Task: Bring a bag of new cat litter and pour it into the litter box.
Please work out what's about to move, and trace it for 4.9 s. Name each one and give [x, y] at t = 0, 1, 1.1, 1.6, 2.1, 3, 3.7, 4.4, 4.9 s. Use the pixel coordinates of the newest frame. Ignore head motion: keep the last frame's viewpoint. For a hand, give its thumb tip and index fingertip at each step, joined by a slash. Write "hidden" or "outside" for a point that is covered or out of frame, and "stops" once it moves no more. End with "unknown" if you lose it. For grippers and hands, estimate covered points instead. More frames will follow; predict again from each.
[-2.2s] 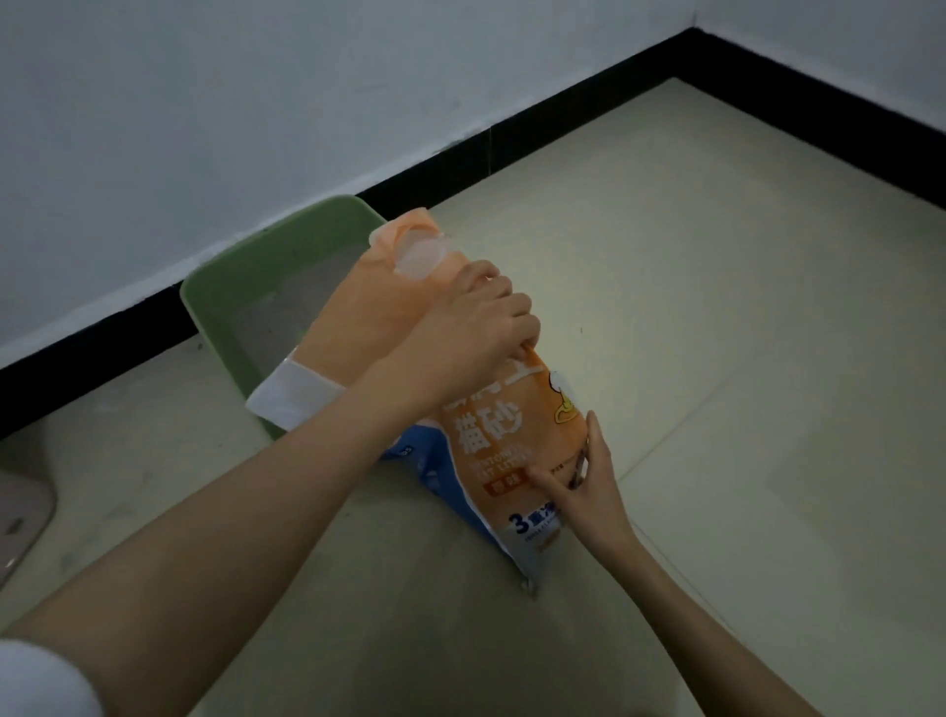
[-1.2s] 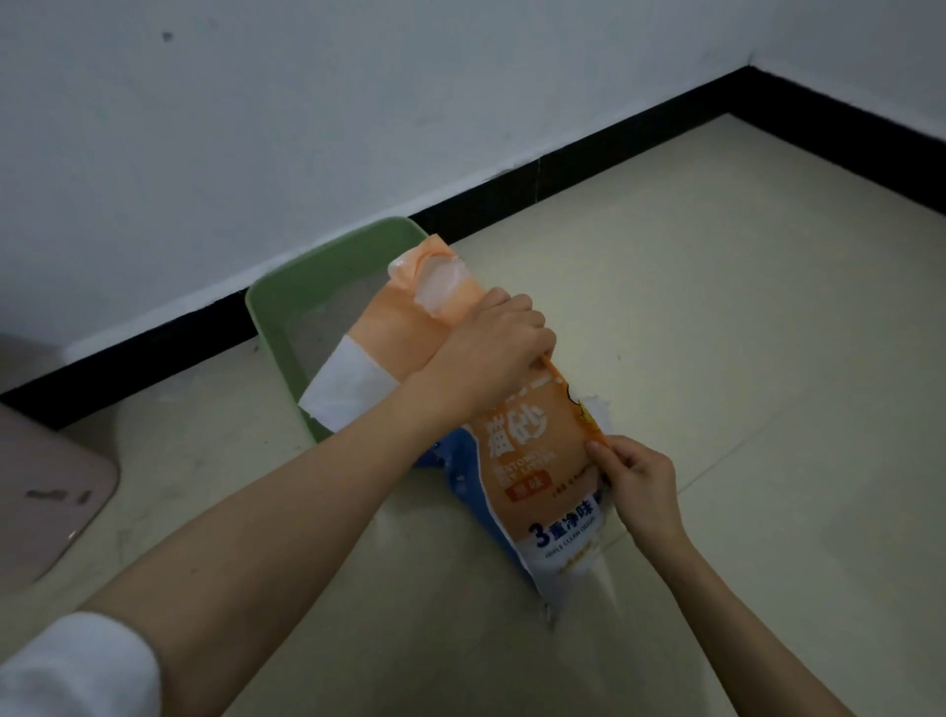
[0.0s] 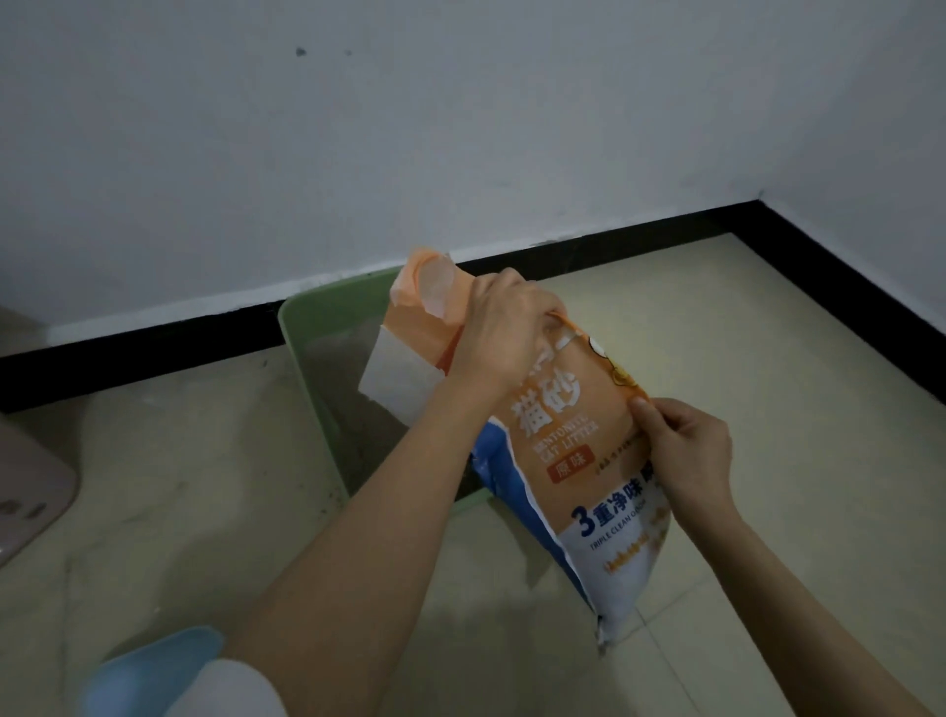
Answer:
orange and blue cat litter bag: [532, 436] [520, 459] [523, 453] [537, 433] [550, 422] [549, 421] [560, 430] [539, 421] [557, 406]
left hand: [550, 309]/[564, 311] [532, 348]/[540, 354] [518, 341]/[532, 342] [529, 309]/[541, 316] [522, 289]/[537, 284] [639, 327]/[650, 342] [667, 351]/[678, 361] [616, 318]/[631, 325] [606, 275]/[619, 277]
right hand: [636, 396]/[619, 411] [621, 438]/[609, 450] [622, 418]/[610, 427] [641, 380]/[635, 379] [657, 354]/[645, 357] [662, 379]/[650, 385] [718, 462]/[642, 510] [665, 499]/[660, 486] [721, 456]/[738, 468]

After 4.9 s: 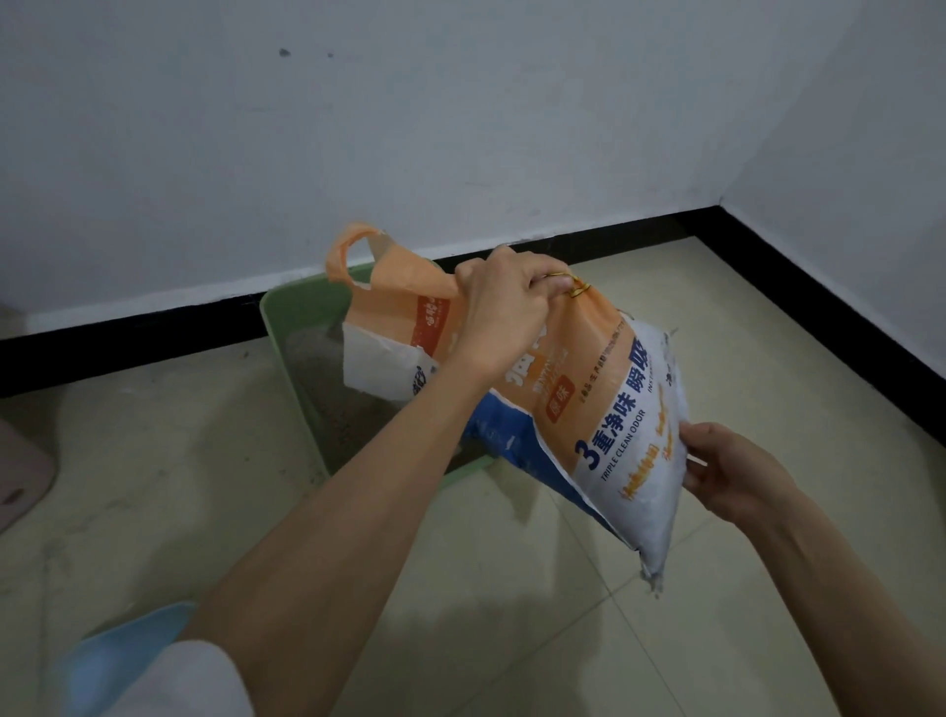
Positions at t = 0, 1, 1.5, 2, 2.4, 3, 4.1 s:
orange and blue cat litter bag: [525, 384] [533, 389] [531, 380] [526, 393] [529, 420] [503, 475] [495, 466]
left hand: [565, 262]/[577, 265] [579, 261]/[591, 262] [576, 250]/[592, 254] [597, 279]/[611, 284] [628, 341]/[636, 350] [582, 455]/[595, 460] [403, 385]/[405, 388]
right hand: [672, 430]/[685, 438] [682, 432]/[693, 434] [686, 429]/[697, 431] [652, 461]/[659, 458] [644, 481]/[617, 500] [633, 421]/[610, 432] [454, 345]/[463, 346]

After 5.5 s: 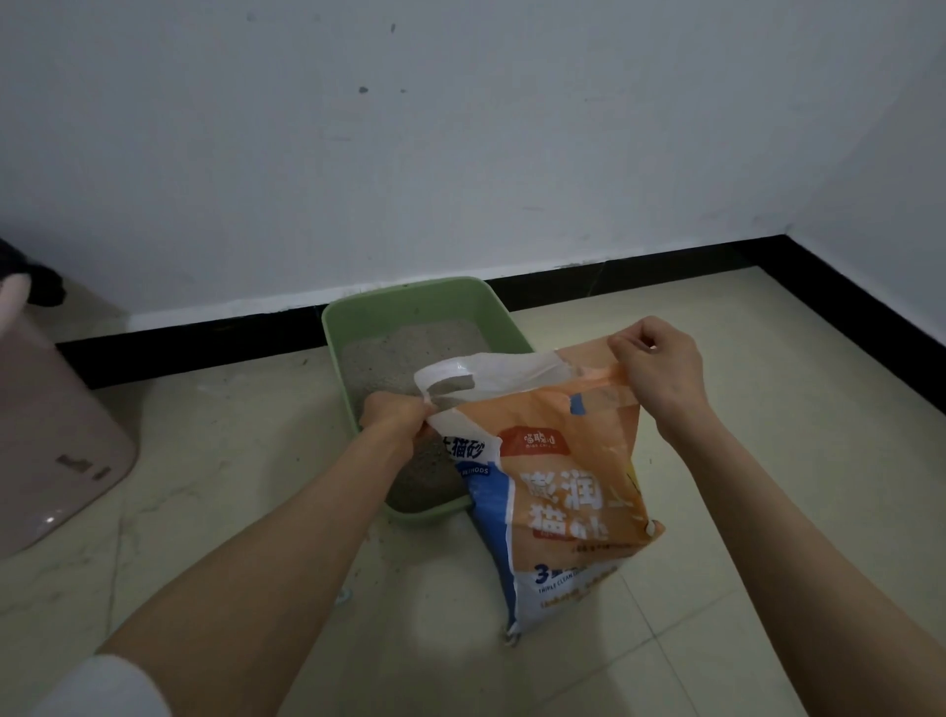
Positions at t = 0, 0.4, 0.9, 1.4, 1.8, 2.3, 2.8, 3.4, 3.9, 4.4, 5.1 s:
orange and blue cat litter bag: [544, 488] [565, 474] [595, 472] [648, 488] [654, 472] [706, 464] [791, 564] outside hidden hidden hidden
left hand: [444, 408]/[432, 408] [460, 366]/[459, 359] [519, 349]/[530, 346] [637, 366]/[643, 369] [633, 333]/[595, 342] [647, 431]/[659, 442] [680, 454]/[709, 487] unknown
right hand: [618, 330]/[613, 339] [671, 325]/[667, 343] [738, 324]/[731, 336] [816, 338]/[812, 347] [819, 373]/[819, 375] [783, 431]/[778, 422] outside [652, 534]/outside unknown

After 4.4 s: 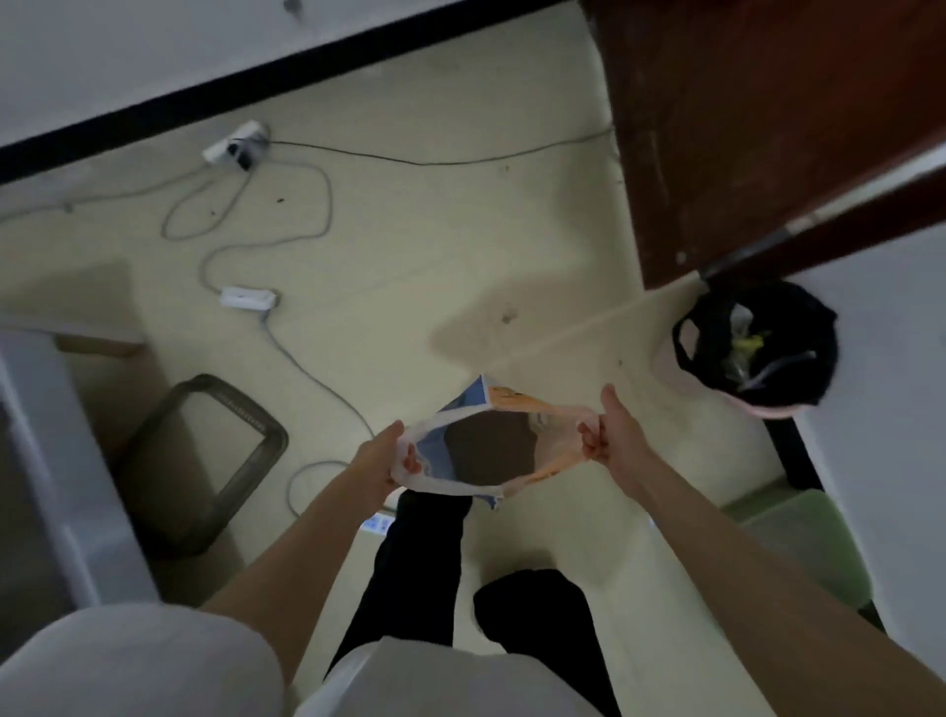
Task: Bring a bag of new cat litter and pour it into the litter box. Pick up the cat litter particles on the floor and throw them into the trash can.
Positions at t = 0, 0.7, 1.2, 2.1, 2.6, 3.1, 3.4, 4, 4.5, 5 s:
orange and blue cat litter bag: [491, 442] [146, 133] outside outside outside outside outside hidden hidden hidden
left hand: [398, 428]/[415, 446] [18, 186]/[78, 199] outside outside outside outside outside outside outside [898, 415]/[923, 416]
right hand: [603, 383]/[581, 423] outside/[185, 30] outside outside outside outside outside outside [801, 4]/[895, 114] [840, 545]/[906, 604]

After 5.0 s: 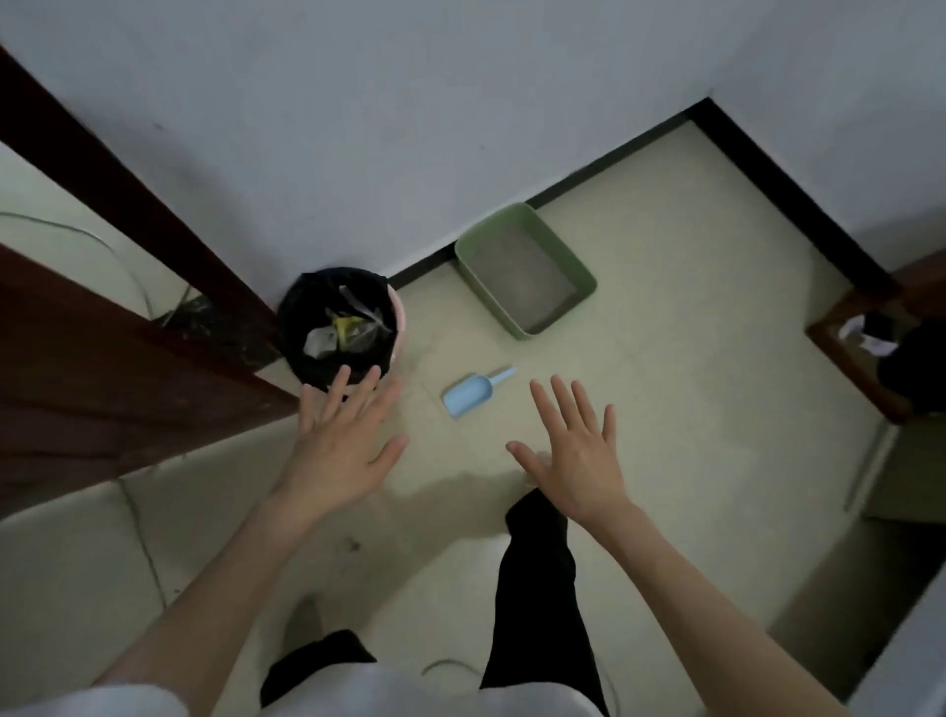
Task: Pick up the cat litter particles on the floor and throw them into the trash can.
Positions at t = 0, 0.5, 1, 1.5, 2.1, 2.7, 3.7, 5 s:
left hand: [404, 434]/[396, 369] [535, 359]/[512, 332] [495, 358]/[496, 338] [488, 359]/[493, 350] [496, 358]/[495, 358] [495, 344]/[501, 347] [508, 349]/[509, 353] [504, 350]/[503, 351]
right hand: [510, 436]/[537, 374] [587, 353]/[588, 324] [529, 369]/[526, 359] [520, 375]/[519, 378] [526, 355]/[527, 358] [532, 351]/[529, 351] [519, 351]/[526, 351] [552, 360]/[551, 361]

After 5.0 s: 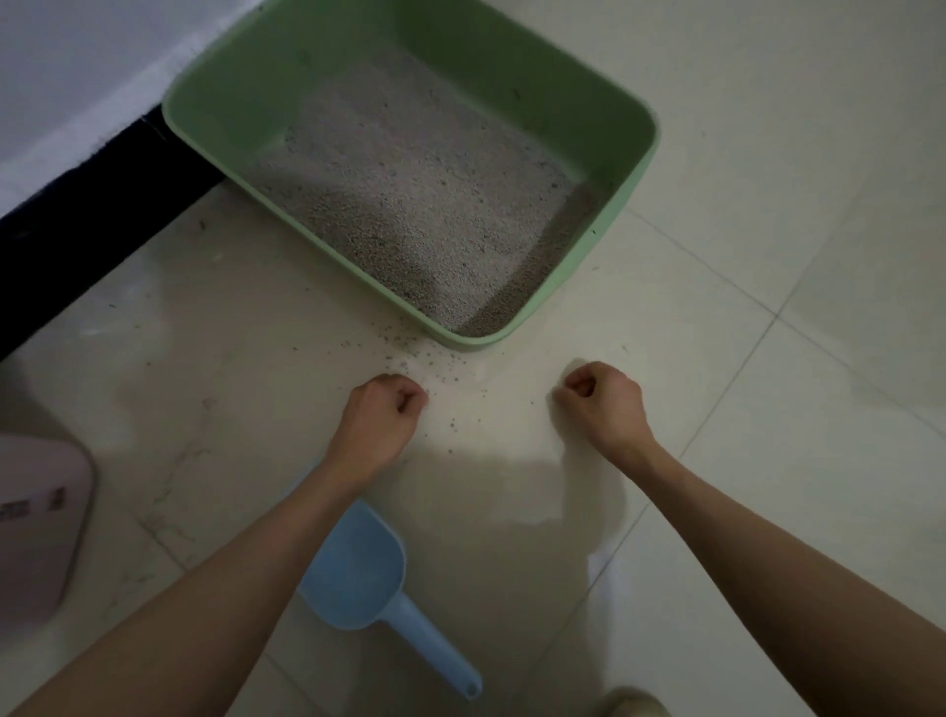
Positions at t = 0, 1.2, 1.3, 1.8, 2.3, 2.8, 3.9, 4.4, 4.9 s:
left hand: [420, 390]/[419, 394] [427, 405]/[436, 397] [440, 414]/[447, 422] [457, 416]/[451, 418] [418, 407]/[419, 404] [410, 428]/[412, 424] [379, 444]/[366, 436] [348, 412]/[348, 416] [372, 434]/[367, 433]
right hand: [565, 387]/[565, 386] [556, 392]/[551, 384] [545, 395]/[535, 396] [531, 399]/[531, 407] [516, 425]/[505, 423] [476, 409]/[480, 417] [457, 436]/[459, 437] [398, 463]/[410, 453] [420, 430]/[421, 443]

